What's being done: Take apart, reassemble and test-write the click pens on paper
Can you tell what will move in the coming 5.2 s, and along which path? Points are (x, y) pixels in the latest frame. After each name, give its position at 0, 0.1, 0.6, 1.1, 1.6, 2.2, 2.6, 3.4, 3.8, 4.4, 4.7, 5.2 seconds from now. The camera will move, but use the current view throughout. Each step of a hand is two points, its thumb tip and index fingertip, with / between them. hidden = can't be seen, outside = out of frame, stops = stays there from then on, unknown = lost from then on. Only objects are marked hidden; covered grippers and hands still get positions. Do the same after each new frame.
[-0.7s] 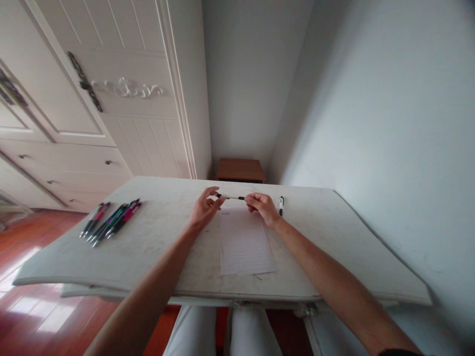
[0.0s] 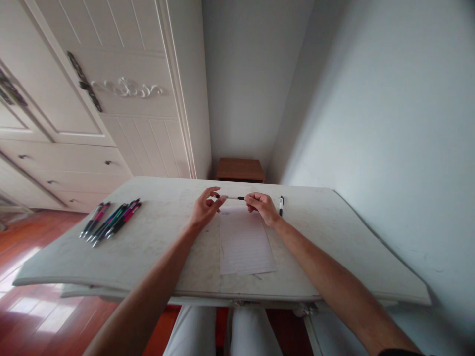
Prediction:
white pen barrel with black clip: (223, 197) (223, 197) (223, 199) (223, 199) (221, 197) (220, 195) (221, 199) (219, 199) (218, 199) (216, 196) (212, 193) (212, 200)
black pen grip section: (243, 198) (243, 199) (242, 199) (243, 198) (245, 196) (251, 195) (254, 199) (256, 204) stops
thin pen ink refill: hidden hidden hidden hidden (235, 195) (240, 196) (243, 201) (239, 208) stops
left hand: (224, 198)/(221, 193) (226, 199)/(222, 194) (217, 192)/(219, 208) (219, 193)/(219, 206) (219, 193)/(218, 201) (218, 196)/(218, 194) (219, 199)/(220, 197) (216, 199)/(221, 198) (215, 198)/(219, 194) (212, 194)/(216, 191) (209, 193)/(211, 191) (209, 202)/(211, 200)
right hand: (245, 198)/(246, 202) (245, 198)/(246, 201) (244, 199)/(245, 203) (246, 197)/(247, 202) (248, 197)/(249, 198) (254, 196)/(255, 195) (257, 198)/(258, 197) (259, 204)/(258, 204) stops

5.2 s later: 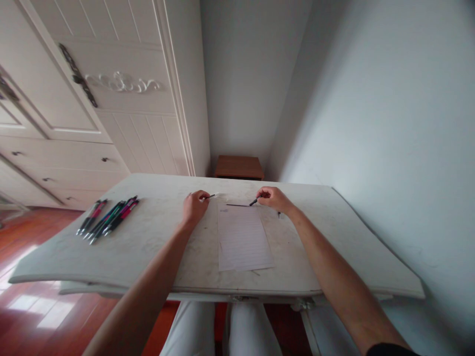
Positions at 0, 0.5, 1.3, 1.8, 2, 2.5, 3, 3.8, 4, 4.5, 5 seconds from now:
thin pen ink refill: (237, 205) (237, 205) (237, 205) (237, 205) (237, 205) (238, 206) (235, 205) (235, 202) (235, 203) (227, 201) (227, 206)
left hand: (208, 199)/(210, 197) (207, 200)/(209, 197) (206, 200)/(208, 197) (208, 200)/(209, 194) (215, 201)/(217, 195) (227, 207)/(229, 207) (223, 204)/(226, 206) (225, 201)/(227, 203) (224, 201)/(226, 203) (215, 200)/(219, 203) (214, 196)/(216, 196)
right hand: (259, 200)/(257, 199) (260, 203)/(258, 202) (255, 204)/(254, 204) (256, 206)/(254, 206) (256, 205)/(256, 206) (254, 207)/(257, 207) (255, 188)/(255, 189) (247, 204)/(244, 202) (247, 204)/(245, 204) (252, 202)/(250, 202) (251, 200)/(249, 201)

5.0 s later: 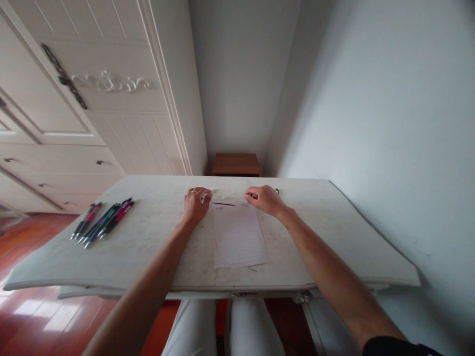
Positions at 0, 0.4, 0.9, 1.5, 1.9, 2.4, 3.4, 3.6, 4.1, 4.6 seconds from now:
white pen barrel with black clip: (210, 194) (210, 194) (210, 194) hidden hidden hidden (193, 194) (192, 193) (197, 194) (197, 195)
left hand: (209, 195)/(212, 194) (206, 194)/(208, 191) (200, 198)/(202, 191) (215, 197)/(216, 193) (222, 195)/(223, 197) (220, 193)/(221, 194) (200, 195)/(200, 197) (201, 196)/(201, 197) (205, 199)/(204, 200) (206, 200)/(204, 200)
right hand: (247, 196)/(245, 198) (250, 187)/(249, 190) (246, 192)/(244, 193) (233, 207)/(231, 207) stops

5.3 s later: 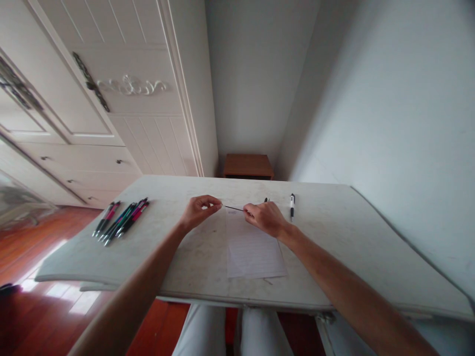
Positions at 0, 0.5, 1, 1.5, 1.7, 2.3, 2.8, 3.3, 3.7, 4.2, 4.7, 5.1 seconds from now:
thin pen ink refill: (235, 209) (233, 210) (234, 206) (235, 206) (236, 205) (243, 199) (243, 197) (242, 199) (238, 206) stops
left hand: (221, 206)/(220, 206) (221, 209)/(219, 208) (220, 206)/(218, 206) (223, 208)/(221, 205) (223, 209)/(222, 201) (209, 201)/(210, 202) (214, 196)/(215, 197) (217, 201)/(218, 200) (224, 207)/(223, 206) (226, 208)/(225, 207) (227, 210)/(227, 209) (225, 206)/(225, 206)
right hand: (246, 212)/(247, 213) (245, 214)/(246, 215) (248, 208)/(247, 201) (248, 207)/(245, 209) (248, 208)/(245, 208) (255, 200)/(252, 202) (256, 199)/(253, 201) (255, 201)/(252, 202) (250, 206)/(248, 208) (248, 206)/(247, 210) (246, 208)/(244, 211) (247, 205)/(244, 195)

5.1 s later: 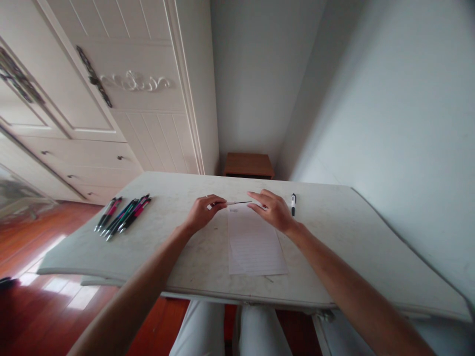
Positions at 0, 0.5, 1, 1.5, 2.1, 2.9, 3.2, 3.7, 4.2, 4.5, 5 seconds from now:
white pen barrel with black clip: (220, 204) (219, 202) (220, 202) (220, 203) (221, 205) (224, 211) (224, 211) (225, 212) (225, 210) (224, 208) (223, 206)
thin pen ink refill: (238, 203) (237, 199) (238, 199) (238, 201) (241, 205) (241, 210) (240, 211) (239, 212) (240, 210) (241, 208) (242, 205)
right hand: (250, 203)/(246, 194) (262, 205)/(260, 206) (261, 209)/(259, 209) (262, 211)/(260, 214) (257, 206)/(255, 209) (252, 211)/(252, 215) (250, 212)/(251, 216) (249, 214)/(252, 219) (250, 211)/(252, 216) (250, 210)/(250, 212) (271, 188)/(267, 185)

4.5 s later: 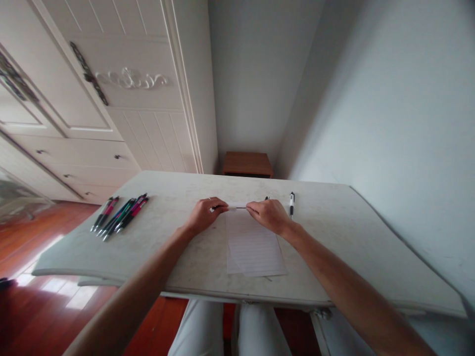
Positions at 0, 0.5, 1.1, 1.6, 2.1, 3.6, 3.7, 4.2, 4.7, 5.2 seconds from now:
white pen barrel with black clip: (223, 208) (221, 205) (220, 205) (221, 204) (220, 204) (223, 207) (223, 205) (225, 201) (226, 197) (227, 197)
black pen grip section: (266, 199) (266, 199) (266, 199) (263, 200) (256, 198) (241, 205) (241, 205) (244, 201) stops
left hand: (228, 208)/(228, 209) (226, 204)/(226, 206) (225, 204)/(226, 205) (224, 203)/(225, 205) (223, 203)/(225, 204) (230, 208)/(228, 206) (232, 209)/(229, 202) (223, 197)/(219, 209) (220, 194)/(222, 200) (222, 195)/(222, 198)
right hand: (248, 209)/(248, 211) (270, 187)/(265, 184) (273, 197)/(262, 191) (264, 200)/(261, 200) (261, 200)/(259, 198) (244, 202)/(246, 211) (244, 201)/(245, 210) (248, 198)/(248, 203) stops

